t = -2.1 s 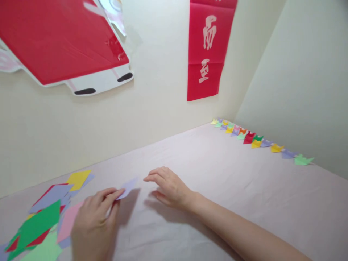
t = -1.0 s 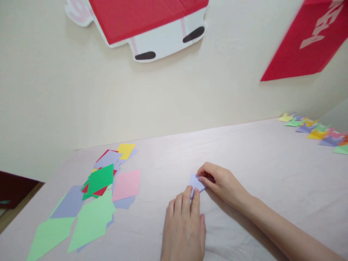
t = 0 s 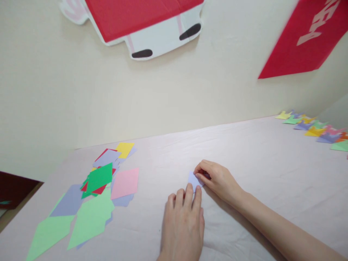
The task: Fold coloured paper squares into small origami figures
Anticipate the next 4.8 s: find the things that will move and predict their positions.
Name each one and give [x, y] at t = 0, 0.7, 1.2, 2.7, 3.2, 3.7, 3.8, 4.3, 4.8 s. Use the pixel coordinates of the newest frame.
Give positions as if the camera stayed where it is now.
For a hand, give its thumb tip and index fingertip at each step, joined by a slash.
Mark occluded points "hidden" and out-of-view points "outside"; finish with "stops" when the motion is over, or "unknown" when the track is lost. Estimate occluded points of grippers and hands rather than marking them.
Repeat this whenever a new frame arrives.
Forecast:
lavender paper square: [194, 181] [197, 180] [198, 181] [196, 184] [198, 187] [195, 189] [195, 189] [193, 184] [192, 183]
left hand: [198, 206]/[200, 188] [198, 206]/[200, 189] [198, 207]/[201, 189] [185, 209]/[183, 184] [203, 216]/[198, 186] [209, 222]/[196, 191] [207, 220]/[197, 192] [191, 209]/[195, 187] [193, 204]/[195, 184]
right hand: [198, 173]/[196, 176] [204, 183]/[196, 176] [216, 173]/[204, 170] [203, 188]/[198, 177] [209, 176]/[204, 184] [209, 197]/[199, 200] [210, 196]/[202, 203] [204, 182]/[198, 181] [204, 179]/[198, 182]

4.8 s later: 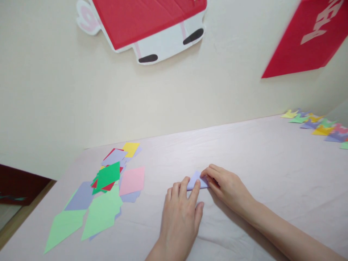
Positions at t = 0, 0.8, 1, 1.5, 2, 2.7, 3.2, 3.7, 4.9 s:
left hand: [197, 201]/[200, 182] [207, 210]/[204, 185] [206, 212]/[201, 188] [205, 212]/[201, 190] [206, 211]/[203, 191] [200, 211]/[197, 192] [182, 213]/[179, 200] [199, 207]/[198, 175] [216, 221]/[202, 187]
right hand: [208, 177]/[202, 180] [207, 178]/[203, 181] [206, 180]/[203, 182] [206, 185]/[203, 180] [223, 186]/[209, 178] [209, 183]/[204, 177] [207, 183]/[203, 177] [214, 187]/[206, 190] [202, 173]/[203, 176]

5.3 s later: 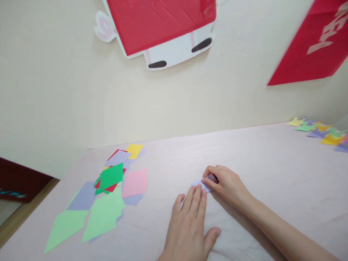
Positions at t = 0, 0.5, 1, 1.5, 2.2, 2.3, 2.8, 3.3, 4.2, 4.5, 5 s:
lavender paper square: [203, 186] [202, 185] [202, 185] [206, 182] [207, 185] [207, 185] [206, 184] [206, 189] [211, 198] [209, 196] [203, 195]
left hand: [221, 230]/[206, 193] [222, 228]/[208, 192] [222, 227]/[208, 192] [223, 227]/[207, 194] [222, 229]/[209, 198] [223, 231]/[210, 196] [222, 227]/[209, 198] [197, 210]/[194, 199] [204, 193]/[205, 198] [198, 196]/[208, 192] [197, 219]/[197, 192]
right hand: [204, 178]/[205, 180] [205, 178]/[205, 179] [205, 177]/[205, 179] [205, 182]/[203, 176] [220, 189]/[202, 171] [222, 190]/[203, 170] [211, 188]/[204, 174] [220, 192]/[207, 173] [231, 197]/[213, 197] [222, 190]/[209, 194] [208, 189]/[208, 192]

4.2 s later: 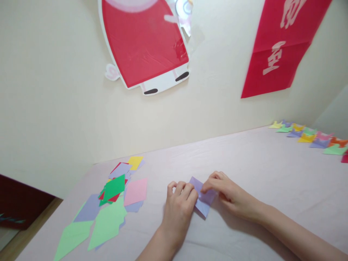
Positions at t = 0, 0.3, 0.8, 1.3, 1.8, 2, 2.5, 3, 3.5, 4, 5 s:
lavender paper square: [202, 197] [201, 196] [196, 196] [195, 194] [195, 193] [195, 194] [194, 194] [195, 194] [197, 193] [200, 192] [198, 196]
left hand: [196, 194]/[197, 199] [191, 197]/[200, 193] [192, 219]/[190, 194] [218, 245]/[200, 204] [218, 244]/[200, 204] [218, 243]/[200, 202] [217, 241]/[201, 202] [217, 242]/[201, 205] [215, 240]/[203, 206] [217, 240]/[206, 206] [191, 222]/[189, 191]
right hand: [219, 195]/[203, 196] [212, 190]/[201, 195] [200, 191]/[201, 193] [198, 189]/[195, 189] [198, 188]/[195, 190] [198, 188]/[195, 188] [199, 186]/[197, 190] [199, 186]/[197, 191] [206, 197]/[196, 190] [216, 194]/[199, 184] [202, 190]/[197, 182]

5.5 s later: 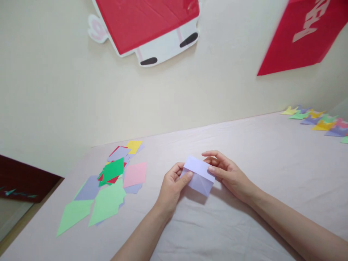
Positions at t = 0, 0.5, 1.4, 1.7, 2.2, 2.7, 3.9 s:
lavender paper square: [198, 175] [191, 182] [188, 185] [192, 185] [196, 178] [194, 180] [197, 172]
left hand: [193, 174]/[192, 170] [189, 170]/[187, 175] [192, 172]/[190, 170] [193, 173]/[193, 174] [191, 174]/[191, 177] [190, 175]/[191, 179] [192, 175]/[193, 179]
right hand: [207, 168]/[202, 158] [202, 177]/[197, 174] [197, 180]/[195, 184] [199, 176]/[196, 180] [199, 173]/[198, 173] [199, 174]/[198, 178] [201, 177]/[196, 171]

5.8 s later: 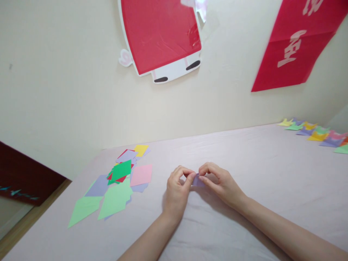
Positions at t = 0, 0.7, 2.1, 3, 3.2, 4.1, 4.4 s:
lavender paper square: [197, 180] [196, 173] [207, 174] [202, 177] [202, 179] stops
left hand: [194, 173]/[195, 178] [201, 177]/[200, 178] [192, 178]/[193, 185] [198, 196]/[200, 177] [200, 198]/[201, 178] [199, 200]/[205, 184] [201, 210]/[205, 190]
right hand: [200, 176]/[201, 179] [199, 173]/[203, 176] [204, 168]/[207, 175] [203, 170]/[201, 168] [202, 170]/[200, 167] [202, 193]/[198, 167] [211, 179]/[204, 182]

